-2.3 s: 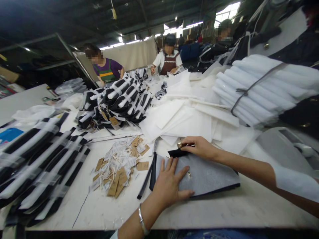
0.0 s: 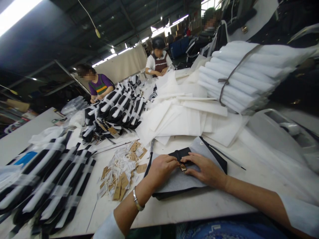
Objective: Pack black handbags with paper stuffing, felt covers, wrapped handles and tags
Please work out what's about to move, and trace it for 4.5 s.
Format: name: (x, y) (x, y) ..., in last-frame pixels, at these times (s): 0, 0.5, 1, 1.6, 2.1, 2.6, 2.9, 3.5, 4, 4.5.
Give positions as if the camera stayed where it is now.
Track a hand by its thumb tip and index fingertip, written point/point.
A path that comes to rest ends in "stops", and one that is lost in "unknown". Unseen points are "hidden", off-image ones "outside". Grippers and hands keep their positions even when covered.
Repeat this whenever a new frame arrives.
thin white felt cover sheet: (188, 175) (188, 176) (187, 175) (187, 175) (187, 175) (185, 171) (184, 171) (183, 170) (189, 170) (191, 169)
left hand: (177, 166)/(179, 166) (181, 165)/(186, 162) (180, 163)/(183, 165) (181, 165)/(185, 167) (184, 168)/(186, 171) (206, 195)/(197, 197) (166, 220)/(168, 233) (157, 220)/(155, 238) (186, 174)/(183, 176) (188, 174)/(183, 178)
right hand: (185, 171)/(181, 162) (184, 173)/(185, 161) (186, 168)/(188, 164) (183, 175)/(189, 165) (183, 176)/(182, 165) (183, 177)/(179, 164) (184, 180)/(179, 164) (184, 176)/(178, 165) stops

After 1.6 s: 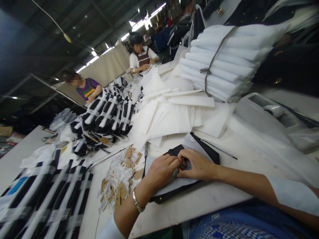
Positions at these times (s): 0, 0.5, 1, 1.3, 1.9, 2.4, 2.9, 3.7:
black handbag with gold clasp: (181, 170) (181, 171) (180, 169) (181, 168) (180, 169) (183, 167) (185, 166) (184, 164)
thin white felt cover sheet: (181, 176) (181, 176) (179, 171) (178, 172) (177, 171) (182, 170) (184, 169) (185, 168)
left hand: (174, 166)/(179, 167) (177, 169)/(179, 172) (197, 199)/(190, 201) (162, 231)/outside (155, 231)/outside (180, 175)/(177, 177) (182, 175)/(177, 180) (178, 176)/(176, 177)
right hand: (178, 176)/(182, 165) (178, 177)/(176, 166) (178, 179)/(173, 165) (179, 181)/(173, 165) (178, 178)/(172, 166) (179, 177)/(173, 167) (181, 178)/(174, 167) (181, 175)/(175, 170)

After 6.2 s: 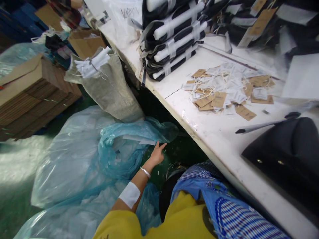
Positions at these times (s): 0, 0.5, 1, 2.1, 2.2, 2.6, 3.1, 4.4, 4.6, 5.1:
folded white foam pad: hidden hidden hidden hidden hidden hidden hidden hidden outside (312, 185)
left hand: (168, 149)/(167, 146) (256, 166)/(271, 152) outside (295, 186)/outside (297, 189)/outside (302, 195)/outside (291, 188)/outside (301, 192)/outside (302, 192)/outside (317, 206)/outside

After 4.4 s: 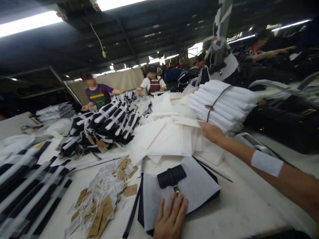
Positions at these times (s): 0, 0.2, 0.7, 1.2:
folded white foam pad: (189, 123) (177, 144) (180, 193) (178, 191)
left hand: (177, 214)/(187, 202) (175, 216)/(187, 202) (181, 217)/(186, 203) (195, 221)/(184, 191)
right hand: (205, 128)/(198, 122) (201, 147)/(186, 138) (188, 203)/(175, 189) (186, 207)/(175, 189)

